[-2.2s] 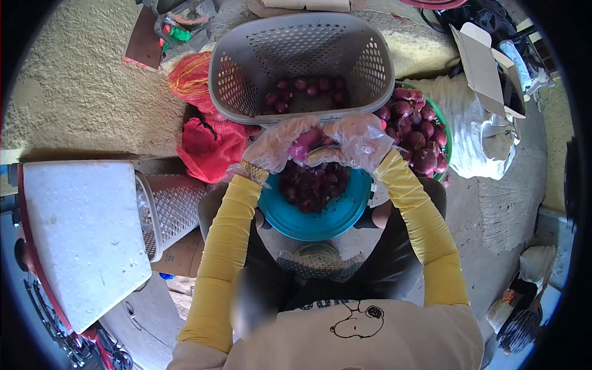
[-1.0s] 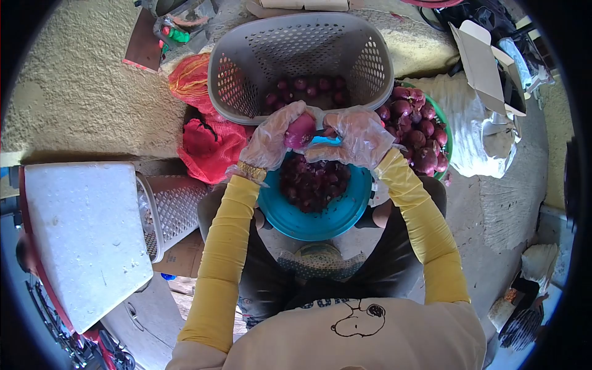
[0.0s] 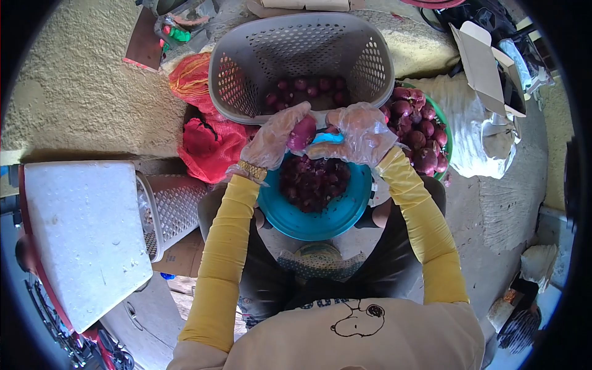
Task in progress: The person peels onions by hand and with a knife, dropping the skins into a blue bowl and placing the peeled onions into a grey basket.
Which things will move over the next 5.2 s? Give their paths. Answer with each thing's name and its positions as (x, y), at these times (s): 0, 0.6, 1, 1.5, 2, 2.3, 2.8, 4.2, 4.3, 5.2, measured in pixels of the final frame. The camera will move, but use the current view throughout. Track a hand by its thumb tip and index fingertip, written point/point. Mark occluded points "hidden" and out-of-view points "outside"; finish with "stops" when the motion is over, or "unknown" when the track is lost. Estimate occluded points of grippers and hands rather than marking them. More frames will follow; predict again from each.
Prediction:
peeled red onion: (302, 134) (307, 143) (307, 146) (299, 134) (285, 113) (285, 105) (288, 100) (343, 98) stops
large unpeeled red onion: (425, 161) (425, 161) (425, 161) (425, 161) (425, 161) (425, 161) (425, 161) (425, 161) (425, 161) (355, 131)
pink utility knife: (333, 129) (331, 136) (331, 140) (330, 151) (334, 160) hidden hidden hidden hidden hidden
left hand: (296, 128)/(303, 106) (301, 140)/(312, 115) (311, 126)/(322, 119) (301, 120)/(308, 115) (270, 88)/(298, 95) (266, 86)/(288, 85) (306, 112)/(281, 76) (281, 93)/(297, 95) (286, 94)/(301, 97) (336, 130)/(345, 113)
right hand: (312, 156)/(330, 125) (317, 163)/(335, 133) (316, 167)/(333, 137) (319, 178)/(336, 151) (319, 184)/(336, 160) (321, 175)/(332, 156) (330, 170)/(336, 159) (406, 115)/(409, 110) (422, 139)/(434, 127) (338, 143)/(359, 114)

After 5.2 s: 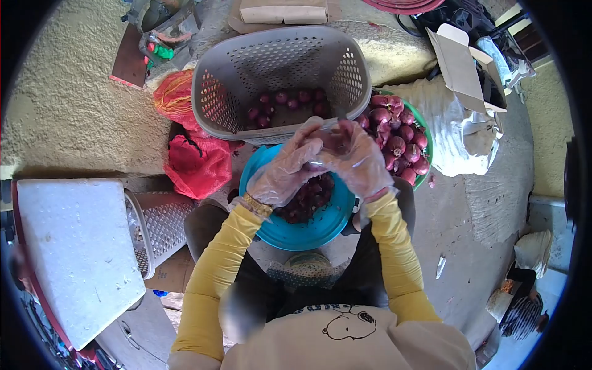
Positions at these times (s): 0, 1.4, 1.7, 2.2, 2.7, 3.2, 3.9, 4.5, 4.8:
large unpeeled red onion: (333, 142) (265, 133) (292, 144) (301, 142) (282, 151) (276, 183) (282, 182) stops
pink utility knife: hidden (317, 143) (330, 132) (321, 142) (317, 144) (322, 182) (315, 196) (309, 191) (309, 190)
left hand: (313, 142)/(322, 125) (249, 122)/(266, 118) (304, 158)/(296, 126) (309, 169)/(291, 122) (300, 169)/(270, 124) (294, 200)/(263, 158) (299, 200)/(270, 159) (302, 201)/(274, 159) (300, 201)/(276, 160)
right hand: (316, 155)/(336, 125) (324, 148)/(311, 147) (324, 136)/(320, 139) (322, 131)/(309, 136) (317, 145)/(307, 143) (329, 215)/(328, 185) (321, 226)/(325, 189) (319, 228)/(322, 186) (317, 228)/(322, 186)

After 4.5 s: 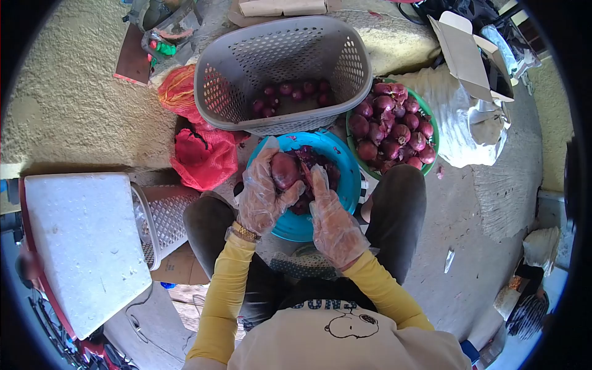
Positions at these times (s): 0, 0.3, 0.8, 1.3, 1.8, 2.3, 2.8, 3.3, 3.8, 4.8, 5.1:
large unpeeled red onion: (285, 171) (286, 170) (288, 172) (285, 170) (261, 165) (258, 124) (261, 118) (260, 113) (266, 111) (278, 123) (283, 125)
pink utility knife: (308, 178) (308, 177) (311, 183) (310, 185) (317, 174) (310, 88) (308, 91) (301, 99) (309, 98) (313, 117) (315, 117)
left hand: (301, 188)/(273, 146) (300, 188)/(274, 147) (303, 189)/(277, 149) (302, 185)/(277, 146) (255, 163)/(254, 142) (223, 102)/(264, 102) (230, 100)/(263, 96) (230, 99)/(263, 98) (239, 99)/(264, 95) (257, 101)/(286, 102) (268, 102)/(300, 104)
right hand: (319, 215)/(320, 172) (317, 216)/(321, 172) (319, 220)/(322, 177) (317, 221)/(323, 181) (327, 198)/(319, 186) (318, 90)/(298, 90) (316, 92)/(295, 95) (317, 105)/(315, 124) (317, 106)/(300, 108) (296, 143)/(321, 119) (299, 143)/(322, 116)

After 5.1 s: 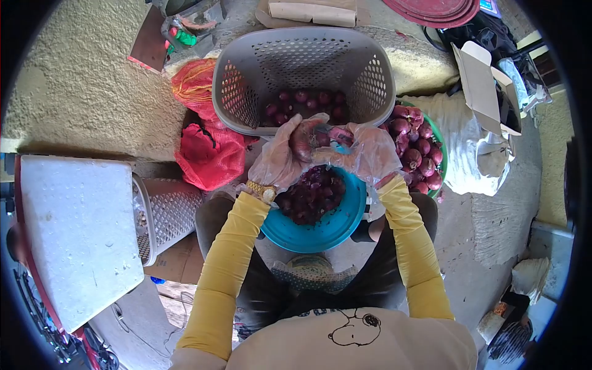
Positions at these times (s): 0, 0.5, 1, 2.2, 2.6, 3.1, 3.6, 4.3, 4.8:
large unpeeled red onion: (308, 140) (308, 141) (309, 146) (307, 146) (301, 139) (305, 143) (299, 140) (301, 142) (296, 140)
pink utility knife: (339, 135) (339, 139) (335, 143) (332, 145) (328, 143) (331, 144) (326, 143) stops
left hand: (297, 114)/(327, 120) (297, 115)/(327, 120) (291, 119)/(322, 127) (292, 122)/(312, 122) (284, 118)/(304, 113) (298, 116)/(317, 117) (285, 119)/(301, 115) (292, 118)/(310, 117) (281, 118)/(298, 113)
right hand: (322, 160)/(345, 134) (324, 160)/(342, 138) (314, 167)/(342, 143) (311, 167)/(345, 155) (303, 162)/(337, 152) (310, 166)/(341, 150) (305, 161)/(329, 146) (309, 164)/(329, 141) (303, 159)/(330, 150)

